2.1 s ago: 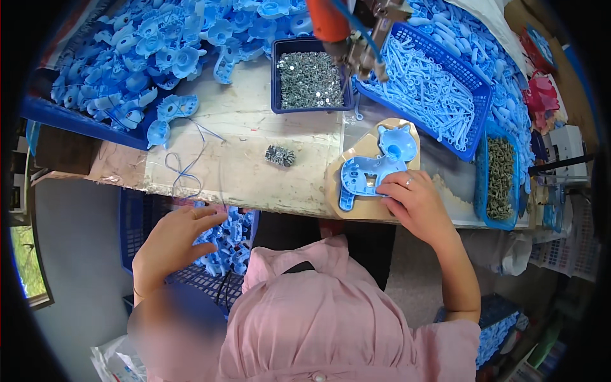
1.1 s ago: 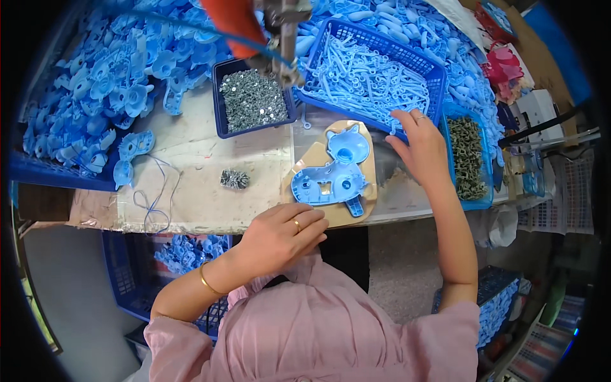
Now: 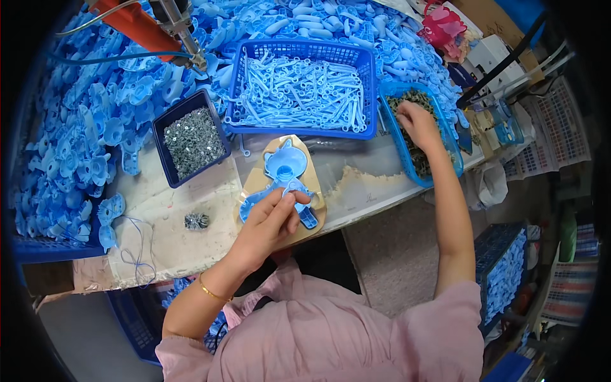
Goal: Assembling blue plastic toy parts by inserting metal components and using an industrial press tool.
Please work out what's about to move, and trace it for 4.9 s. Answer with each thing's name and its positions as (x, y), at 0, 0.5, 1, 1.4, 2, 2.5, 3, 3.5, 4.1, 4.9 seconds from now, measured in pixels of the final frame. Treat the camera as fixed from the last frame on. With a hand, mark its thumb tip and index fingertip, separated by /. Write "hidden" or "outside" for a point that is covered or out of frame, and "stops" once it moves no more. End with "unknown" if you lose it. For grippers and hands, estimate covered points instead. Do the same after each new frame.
thin blue link rod with ring end: (287, 188) (297, 197) (296, 200) (285, 206) (286, 212) (272, 207) (273, 207) (275, 206) hidden hidden
small dark metal spring: hidden (414, 119) (313, 180) (290, 198) (287, 212) (284, 204) (284, 206) (285, 203) hidden hidden
left hand: (290, 195)/(308, 199) (295, 201)/(300, 211) (302, 202)/(297, 200) (296, 203)/(286, 202) (299, 214)/(298, 208) (273, 213)/(262, 187) (270, 214)/(261, 197) (270, 208)/(262, 206) (206, 183)/(200, 173) (200, 163)/(199, 159)
right hand: (402, 118)/(401, 110) (422, 110)/(415, 111) (326, 174)/(320, 169) (303, 186)/(304, 185) (305, 197)/(306, 194) (301, 192)/(305, 181) (300, 196)/(301, 187) (299, 191)/(295, 182) (146, 91)/(142, 53) (176, 48)/outside

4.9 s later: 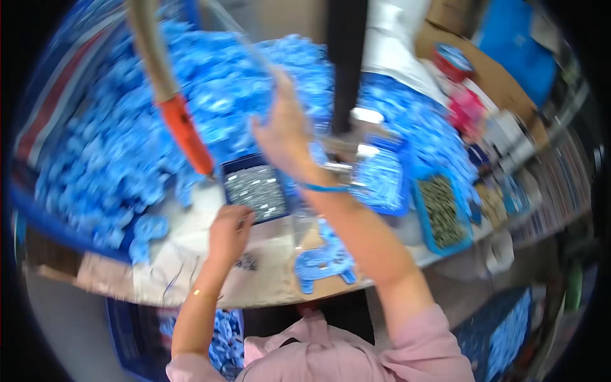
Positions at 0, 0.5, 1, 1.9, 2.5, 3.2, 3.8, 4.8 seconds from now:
blue cat-shaped toy shell: (327, 258) (327, 258) (327, 258) (327, 258) (316, 262) (309, 265) (321, 254) (329, 251)
orange electric screwdriver: (185, 134) (126, 225) (277, 172) (334, 173) (342, 182) (335, 198) (148, 107) (148, 107)
black auto-feed screwdriver with metal nozzle: (344, 86) (344, 86) (344, 86) (344, 86) (344, 86) (344, 86) (344, 86) (388, 188)
left hand: (250, 216)/(249, 213) (278, 226)/(276, 217) (254, 209)/(248, 206) (301, 259)/(295, 252) (309, 272)/(299, 246) (315, 272)/(299, 240) (300, 275)/(288, 260) (333, 276)/(328, 265)
right hand: (254, 112)/(275, 70) (127, 269)/(123, 184) (241, 229)/(237, 196) (277, 218)/(276, 196) (286, 227)/(285, 208) (287, 236)/(291, 230) (325, 118)/(340, 96) (389, 187)/(363, 142)

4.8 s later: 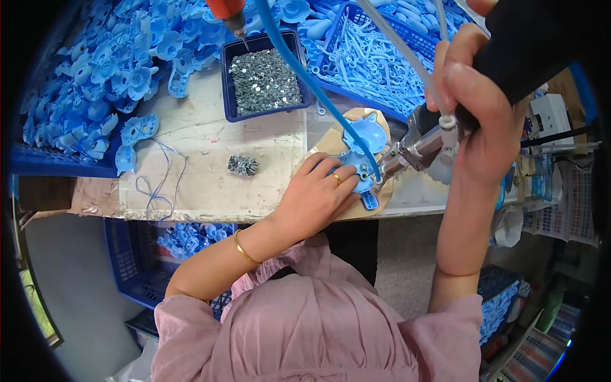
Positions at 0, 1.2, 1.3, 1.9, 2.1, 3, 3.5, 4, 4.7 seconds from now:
blue cat-shaped toy shell: (357, 164) (210, 273) (202, 271) hidden hidden hidden hidden hidden hidden
black auto-feed screwdriver with metal nozzle: (468, 100) outside stops
small blue toy leg: hidden hidden hidden (417, 171) (396, 176) (333, 181) (315, 175) (308, 196) (308, 196)
small blue toy leg: hidden hidden hidden hidden hidden (430, 49) (363, 186) (365, 187) (366, 196)
left hand: (354, 197)/(353, 182) (195, 287)/(188, 274) (189, 288)/(179, 276) (379, 197)/(391, 155) (373, 203)/(385, 170) (314, 206)/(328, 185) (319, 217)/(325, 195) (157, 70)/(146, 59) (288, 195)/(299, 180)
right hand: (506, 83)/(468, 8) (464, 75)/(464, 64) (460, 81)/(460, 70) (410, 168)/(401, 164) (436, 83)/(430, 85) (451, 54)/(446, 46) (371, 212)/(371, 201) (372, 193)/(371, 187) (377, 186)/(379, 180)

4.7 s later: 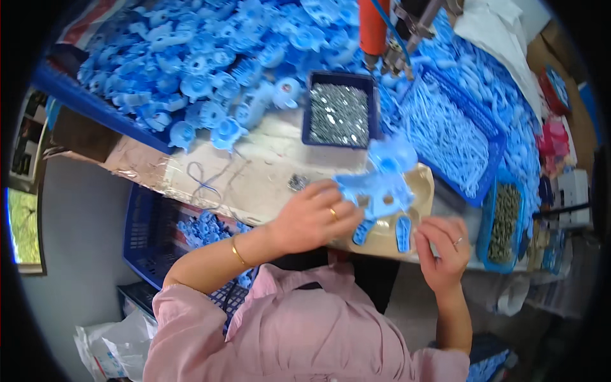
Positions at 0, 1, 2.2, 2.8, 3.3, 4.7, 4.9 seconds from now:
blue cat-shaped toy shell: (382, 183) (395, 209) (407, 205) stops
small dark metal spring: hidden hidden hidden (508, 215) (434, 227) hidden hidden
left hand: (342, 223)/(357, 213) (359, 233)/(384, 204) (398, 238)/(404, 233) (400, 232)/(405, 229) (417, 229)/(412, 226) (406, 242)/(400, 238) (404, 238)/(398, 235)
right hand: (418, 234)/(422, 230) (406, 214)/(400, 203) (504, 213)/(507, 208) (505, 214)/(506, 208) (439, 221)/(434, 215) (502, 215)/(502, 210) (504, 214)/(501, 209)

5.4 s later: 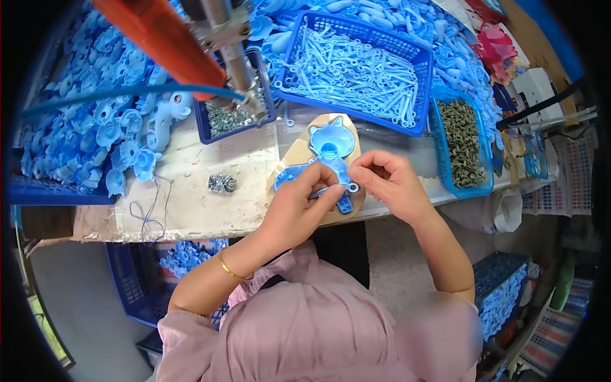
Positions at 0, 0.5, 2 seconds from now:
thin blue link rod with ring end: (334, 188) (331, 188) (315, 183)
small dark metal spring: (351, 179) (348, 185) (335, 181)
left hand: (341, 190)/(334, 189) (333, 190)/(326, 186) (301, 191)/(299, 185)
right hand: (352, 171)/(350, 171) (350, 171)/(349, 175) (338, 182)/(334, 171)

